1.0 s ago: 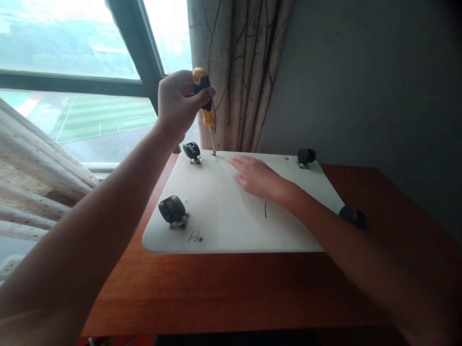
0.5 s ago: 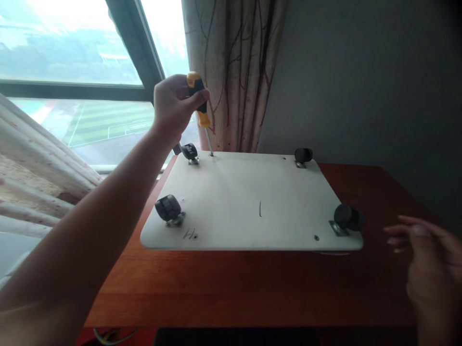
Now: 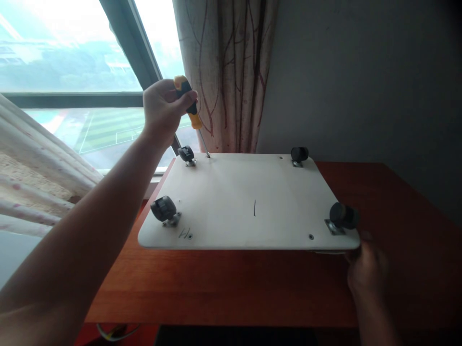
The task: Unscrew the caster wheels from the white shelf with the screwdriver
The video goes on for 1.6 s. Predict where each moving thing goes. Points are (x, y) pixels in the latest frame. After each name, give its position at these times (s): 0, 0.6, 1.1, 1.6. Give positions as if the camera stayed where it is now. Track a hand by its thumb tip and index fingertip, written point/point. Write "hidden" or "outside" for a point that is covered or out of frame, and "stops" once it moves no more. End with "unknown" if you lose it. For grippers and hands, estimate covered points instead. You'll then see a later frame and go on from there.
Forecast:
left hand: (199, 97)/(190, 90) (201, 96)/(191, 91) (202, 99)/(194, 93) (206, 102)/(198, 96)

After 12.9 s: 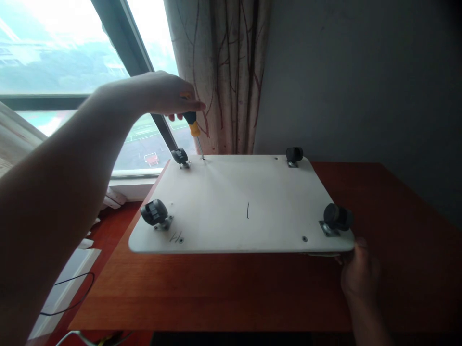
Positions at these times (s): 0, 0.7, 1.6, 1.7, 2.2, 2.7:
yellow and black screwdriver: (193, 124) (190, 124) (194, 124) (193, 120) (209, 156) (281, 309)
left hand: (200, 112)/(190, 110) (191, 114)/(191, 108) (200, 101)/(180, 96) (201, 100)/(184, 91) (187, 148)/(196, 133) (229, 285)/(239, 267)

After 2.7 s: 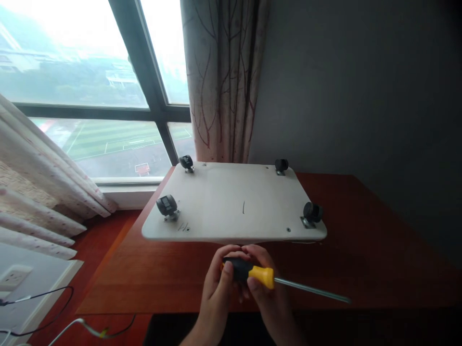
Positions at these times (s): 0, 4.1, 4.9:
yellow and black screwdriver: (269, 278) (268, 187) (248, 189)
left hand: (228, 261)/(236, 250) (171, 198)/(170, 204) (171, 203)/(171, 205)
right hand: (253, 279)/(250, 251) (271, 195)/(266, 185) (257, 191)/(255, 181)

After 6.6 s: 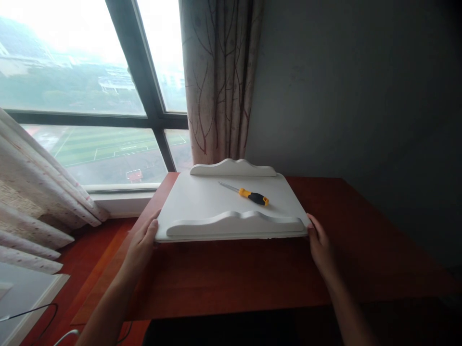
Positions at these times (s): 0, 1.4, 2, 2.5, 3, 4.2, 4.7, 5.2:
white shelf with caster wheels: (232, 204) (279, 193) (306, 194) stops
left hand: (159, 219)/(162, 212) (224, 206)/(225, 202) (256, 207)/(252, 201) (260, 209)/(254, 206) (229, 216)/(233, 212) (234, 222)/(236, 215) stops
right hand: (311, 224)/(309, 215) (347, 211)/(344, 203) (378, 215)/(372, 207) (389, 206)/(402, 198) (233, 214)/(230, 209) (233, 216)/(226, 229) (233, 216)/(225, 227) (235, 215)/(233, 234)

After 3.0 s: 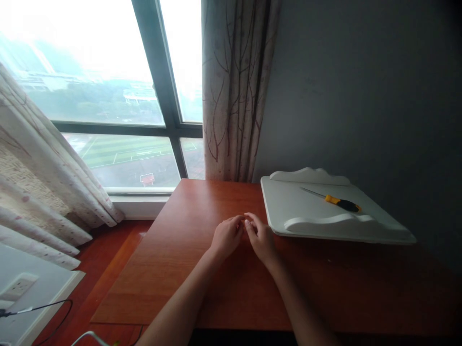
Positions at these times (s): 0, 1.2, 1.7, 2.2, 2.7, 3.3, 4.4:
left hand: (243, 224)/(246, 220) (248, 231)/(250, 224) (251, 230)/(252, 224) (250, 229)/(251, 227) (249, 231)/(250, 234) (250, 232)/(248, 240) (249, 231)/(247, 243)
right hand: (248, 223)/(244, 217) (248, 224)/(239, 238) (248, 225)/(239, 235) (250, 224)/(247, 243) (248, 226)/(245, 241) (249, 226)/(248, 245) (248, 226)/(249, 247)

